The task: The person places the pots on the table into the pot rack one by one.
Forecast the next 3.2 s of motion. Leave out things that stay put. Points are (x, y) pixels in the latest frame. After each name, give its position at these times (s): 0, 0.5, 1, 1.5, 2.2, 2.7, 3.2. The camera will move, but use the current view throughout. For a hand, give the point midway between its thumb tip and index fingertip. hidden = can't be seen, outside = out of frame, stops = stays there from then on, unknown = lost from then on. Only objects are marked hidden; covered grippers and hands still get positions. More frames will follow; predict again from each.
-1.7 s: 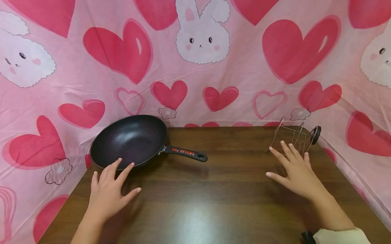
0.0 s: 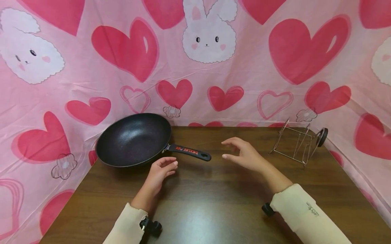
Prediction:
black wok with handle: (134, 140) (134, 140) (135, 140) (137, 138) (138, 138) (140, 130) (154, 115)
left hand: (175, 163) (177, 151) (175, 147) (177, 153) (177, 158) (176, 161) (188, 168)
right hand: (223, 152) (205, 150) (204, 155) (202, 169) (194, 174) (191, 184) (194, 200)

